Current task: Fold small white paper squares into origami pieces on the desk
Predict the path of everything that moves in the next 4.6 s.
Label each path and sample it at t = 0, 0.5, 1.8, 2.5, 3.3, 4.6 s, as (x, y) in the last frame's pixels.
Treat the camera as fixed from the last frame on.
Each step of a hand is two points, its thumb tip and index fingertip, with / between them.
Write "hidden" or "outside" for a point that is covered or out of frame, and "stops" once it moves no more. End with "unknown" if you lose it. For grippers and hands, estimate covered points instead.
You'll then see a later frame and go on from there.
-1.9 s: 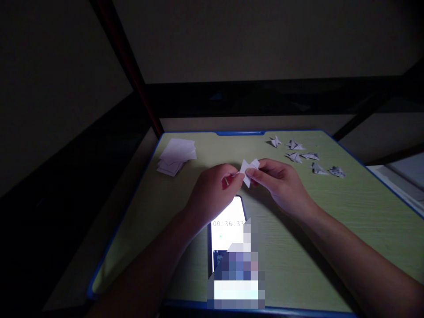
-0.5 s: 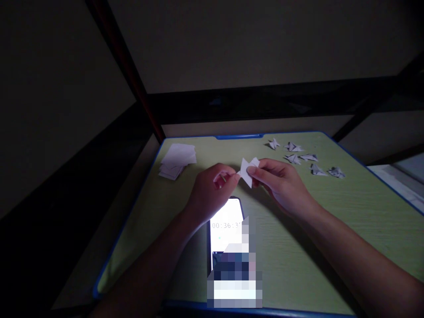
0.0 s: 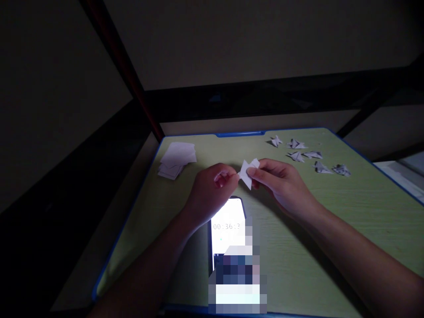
white folded paper origami piece: (248, 172) (248, 171) (237, 174) (235, 174) (234, 177) (234, 178)
left hand: (237, 178)/(236, 183) (235, 163)/(238, 185) (239, 179)/(244, 183) stops
right hand: (248, 172)/(249, 177) (249, 175)/(248, 172) (247, 179)/(246, 174) stops

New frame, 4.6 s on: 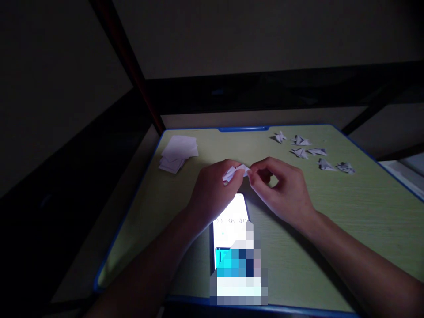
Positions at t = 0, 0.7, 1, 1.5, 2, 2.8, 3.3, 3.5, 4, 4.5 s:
left hand: (242, 171)/(243, 171) (241, 172)/(243, 172) (244, 172)/(240, 178) (245, 170)/(247, 174) (246, 173)/(246, 178) (241, 171)/(239, 175) (241, 171)/(235, 181) (243, 172)/(242, 178) (240, 172)/(242, 177) (242, 173)/(244, 175)

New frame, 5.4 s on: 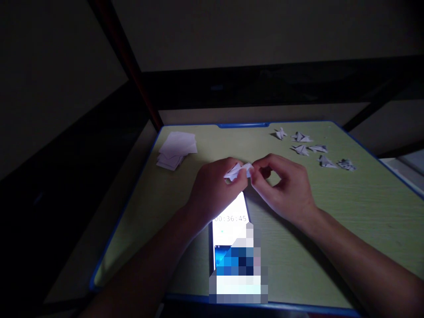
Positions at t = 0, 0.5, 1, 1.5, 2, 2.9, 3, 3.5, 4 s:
white folded paper origami piece: (238, 170) (235, 167) (235, 168) (240, 167) (243, 169) (246, 161) (246, 164) (248, 157) (246, 159)
left hand: (243, 172)/(244, 173) (238, 168)/(237, 170) (240, 169)/(241, 174) (245, 174)/(247, 178) (241, 171)/(246, 172) (239, 166)/(240, 169) (240, 168)/(242, 174) (228, 230)/(204, 258) (228, 254)/(212, 273)
right hand: (251, 173)/(253, 177) (251, 170)/(249, 175) (245, 174)/(250, 168) (248, 170)/(253, 165) (249, 167)/(249, 168) (254, 160)/(255, 165) (251, 164)/(252, 170) (256, 157)/(257, 169) (252, 160)/(253, 169)

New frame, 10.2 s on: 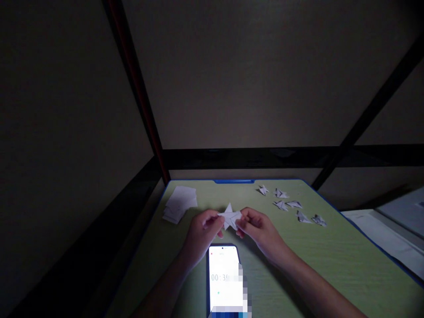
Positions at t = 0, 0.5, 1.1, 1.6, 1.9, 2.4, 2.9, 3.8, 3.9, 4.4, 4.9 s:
white folded paper origami piece: (230, 217) (232, 226) (273, 219) (272, 222) (271, 222) (270, 222) (268, 223) (241, 220) (234, 219) (233, 226) (232, 224)
left hand: (224, 219)/(224, 228) (227, 224)/(227, 231) (217, 214)/(219, 224) (217, 216)/(219, 227) (216, 217)/(218, 227) (218, 218)/(219, 230) (223, 221)/(223, 234) (229, 225)/(230, 217) (230, 225)/(231, 220) (229, 227)/(231, 229) (230, 227)/(232, 226)
right hand: (234, 222)/(240, 227) (238, 223)/(239, 223) (303, 223)/(302, 218) (274, 234)/(276, 215) (272, 231)/(273, 217) (271, 229)/(273, 221) (268, 230)/(272, 224) (243, 226)/(240, 217) (236, 229)/(233, 218) (239, 232)/(237, 227) (237, 237)/(232, 227)

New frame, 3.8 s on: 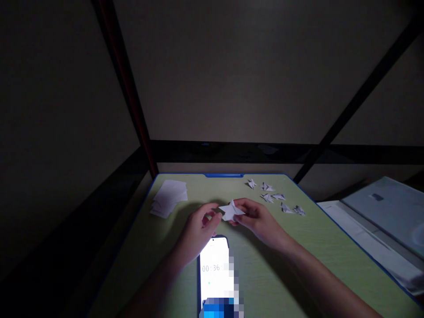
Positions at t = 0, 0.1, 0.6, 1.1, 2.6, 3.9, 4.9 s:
white folded paper origami piece: (231, 211) (225, 211) (223, 217) (222, 215) (222, 223) (264, 206) (264, 206)
left hand: (220, 216)/(220, 208) (220, 216)/(221, 211) (219, 218)/(221, 220) (221, 218)/(222, 217) (223, 218)/(225, 222) (217, 210)/(218, 209) (215, 211)/(218, 215)
right hand: (233, 216)/(230, 208) (226, 220)/(224, 209) (229, 223)/(227, 218) (227, 227)/(222, 218) (229, 227)/(228, 229) (279, 222)/(272, 214) (249, 183)/(252, 182)

